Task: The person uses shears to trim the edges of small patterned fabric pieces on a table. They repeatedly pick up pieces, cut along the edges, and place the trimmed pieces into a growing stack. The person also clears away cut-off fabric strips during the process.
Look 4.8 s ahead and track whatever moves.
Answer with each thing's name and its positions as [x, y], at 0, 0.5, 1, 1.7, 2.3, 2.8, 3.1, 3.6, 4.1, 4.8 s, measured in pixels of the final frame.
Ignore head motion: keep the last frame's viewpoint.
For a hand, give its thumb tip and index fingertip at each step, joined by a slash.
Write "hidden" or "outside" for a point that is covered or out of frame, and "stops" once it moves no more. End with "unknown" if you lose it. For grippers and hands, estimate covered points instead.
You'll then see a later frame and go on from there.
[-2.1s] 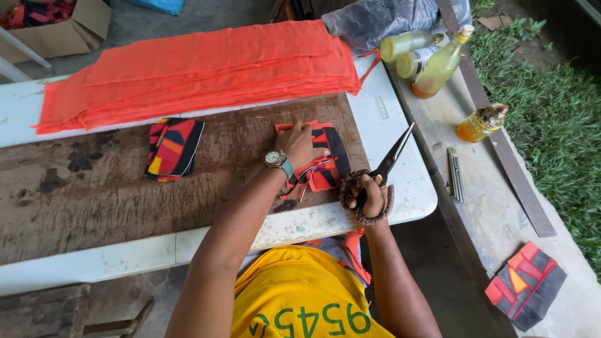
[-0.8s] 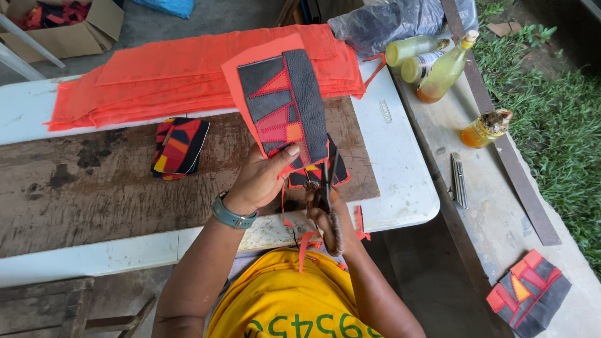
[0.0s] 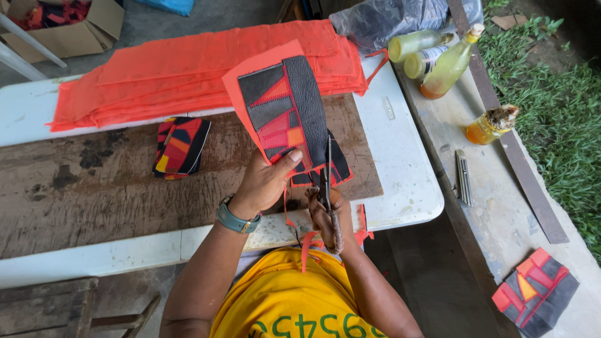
large metal shears: [328, 183] [328, 191] [330, 193] stops
patchwork piece with red triangle: [282, 111] [281, 127] [285, 132] [292, 143] [294, 151] [297, 159] [301, 168] [302, 175] [300, 181] [299, 182]
left hand: [298, 153]/[303, 133] [288, 141]/[290, 130] [291, 147]/[293, 137] [295, 156]/[298, 150] [297, 165]/[299, 160] [299, 169]/[302, 159] [301, 175]/[306, 166] [301, 183]/[307, 173] [299, 189]/[307, 177] [297, 189]/[307, 176]
right hand: [316, 204]/[310, 202] [312, 206]/[308, 200] [316, 206]/[312, 205] [316, 203]/[314, 200] [315, 204]/[313, 202] [312, 199]/[313, 201] [315, 199]/[312, 187] [316, 201]/[313, 192] [315, 200]/[311, 182] [315, 200]/[310, 198]

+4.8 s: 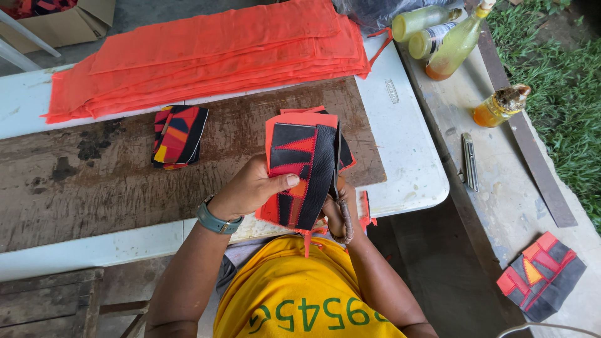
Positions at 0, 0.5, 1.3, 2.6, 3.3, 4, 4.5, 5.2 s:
large metal shears: [336, 182] [338, 177] [371, 143] [346, 169] [333, 174] [327, 169] [317, 164] [323, 163]
patchwork piece with red triangle: [300, 172] [301, 180] [291, 149] [273, 103] [240, 92] [251, 106] [261, 111] [268, 113]
left hand: [297, 179]/[307, 165] [299, 187]/[309, 172] [309, 166]/[308, 150] [301, 121]/[299, 105] [280, 111]/[276, 92] [289, 119]/[288, 109] [299, 124]/[299, 122] [304, 127]/[302, 120]
right hand: [317, 189]/[311, 187] [320, 188]/[311, 183] [334, 167]/[333, 157] [332, 181]/[320, 178] [316, 188]/[311, 188] [313, 183]/[307, 179] [303, 176]/[301, 167] [310, 176]/[308, 177]

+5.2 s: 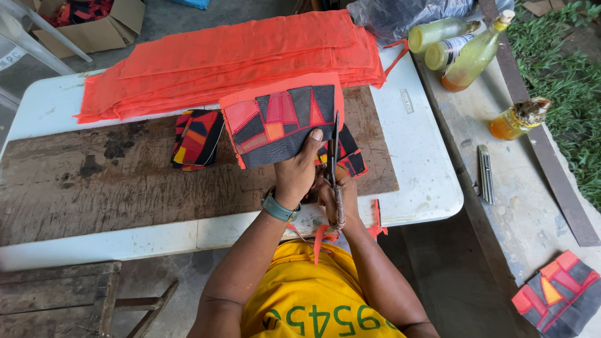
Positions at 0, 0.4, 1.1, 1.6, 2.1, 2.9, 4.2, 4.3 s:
large metal shears: [334, 169] [338, 167] [343, 171] [343, 173] [344, 173] [355, 171] [338, 185] [338, 181]
patchwork piece with red triangle: [283, 119] [291, 135] [292, 137] [294, 139] [294, 142] [302, 151] [304, 118] [310, 125]
left hand: [318, 134]/[315, 127] [323, 145]/[322, 141] [327, 149]/[328, 150] [330, 151]/[328, 148] [330, 155]/[329, 152] [337, 170]/[338, 162] [297, 148]/[305, 132] [298, 145]/[305, 131]
right hand: [321, 181]/[320, 183] [324, 182]/[322, 177] [327, 182]/[326, 183] [329, 182]/[328, 184] [330, 183]/[328, 181] [336, 179]/[333, 175] [323, 200]/[319, 189] [324, 199]/[317, 190]

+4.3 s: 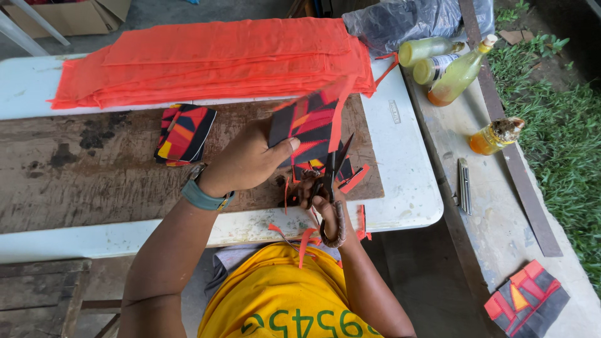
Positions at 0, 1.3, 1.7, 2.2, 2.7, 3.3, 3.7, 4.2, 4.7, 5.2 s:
large metal shears: [330, 182] [328, 178] [329, 178] [331, 179] [333, 184] [337, 182] [331, 191] [338, 184] [339, 181] [343, 182]
patchwork piece with red triangle: [308, 124] [306, 108] [303, 110] [302, 106] [309, 126] [312, 132] [305, 135] [311, 154] [314, 166] [315, 176]
left hand: [294, 144]/[302, 130] [301, 134]/[306, 118] [300, 135]/[305, 122] [297, 133]/[303, 117] [303, 148]/[308, 132] [307, 157]/[315, 140] [305, 134]/[311, 120] [309, 141]/[313, 132] [313, 152]/[317, 142] [314, 161]/[317, 156]
right hand: [314, 199]/[308, 190] [310, 186]/[309, 178] [311, 187]/[310, 184] [315, 188]/[312, 191] [317, 193]/[315, 188] [321, 190]/[319, 191] [316, 192]/[315, 196] [316, 194]/[317, 197] [321, 188]/[314, 183] [311, 195]/[312, 177]

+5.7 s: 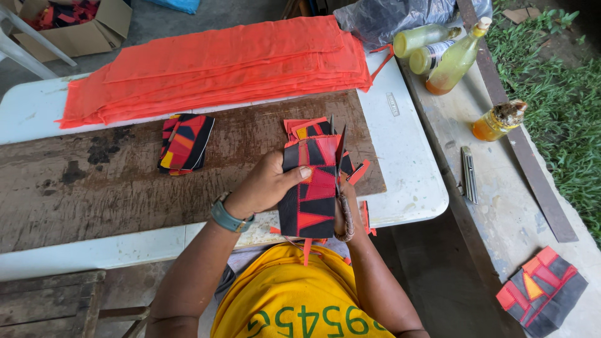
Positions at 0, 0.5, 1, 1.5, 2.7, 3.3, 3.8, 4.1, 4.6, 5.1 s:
large metal shears: [339, 177] [349, 184] [389, 155] [353, 163] [328, 179] [329, 178] [335, 178] [338, 177] [348, 171] [428, 163]
patchwork piece with red triangle: [309, 186] [297, 190] [327, 164] [267, 136] [271, 139] [273, 139] [281, 145] [289, 155] [294, 153] [181, 145]
long orange fabric strip: hidden hidden [382, 160] [362, 165] [348, 180] [347, 183] [351, 185] [353, 177] [354, 181] [433, 185]
left hand: [310, 172]/[315, 167] [306, 177]/[319, 162] [335, 190]/[347, 166] [301, 141]/[308, 128] [312, 144]/[312, 136] [309, 145]/[307, 138] [313, 153]/[314, 145] [317, 164]/[320, 164] [318, 166]/[316, 157] [183, 146]/[161, 120]
right hand: [321, 182]/[317, 173] [334, 194]/[329, 197] [363, 164]/[353, 160] [323, 181]/[322, 182] [316, 190]/[314, 189] [315, 191]/[313, 192] [320, 190]/[314, 187] [322, 190]/[320, 187] [333, 184]/[328, 196] [419, 160]/[409, 168]

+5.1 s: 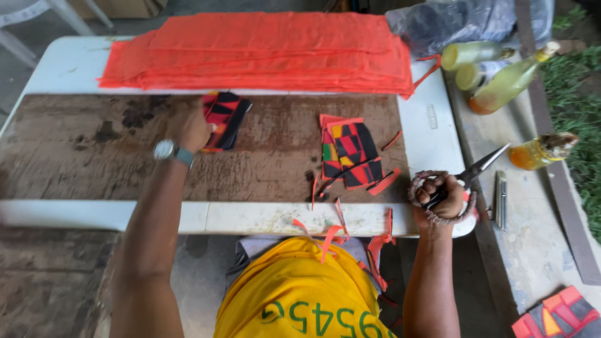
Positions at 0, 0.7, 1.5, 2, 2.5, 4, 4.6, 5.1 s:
large metal shears: [462, 180] [438, 191] [377, 192] [360, 190] [359, 190] [363, 192] stops
patchwork piece with yellow corner: [354, 152] [409, 149] [411, 94] [427, 98] [426, 98] [448, 101] [468, 103] [450, 108]
long orange fabric strip: [469, 203] [478, 194] stops
left hand: [221, 122]/[204, 92] [357, 138]/[349, 123] [340, 139]/[349, 126] [342, 141]/[352, 129] [343, 144]/[353, 131] [344, 143]/[344, 132] stops
right hand: [454, 176]/[441, 182] [403, 195]/[403, 189] [356, 198]/[359, 205] [341, 201]/[341, 193] [343, 197]/[342, 201] [348, 206]/[345, 199] [348, 201]/[348, 192] [350, 202]/[351, 205]

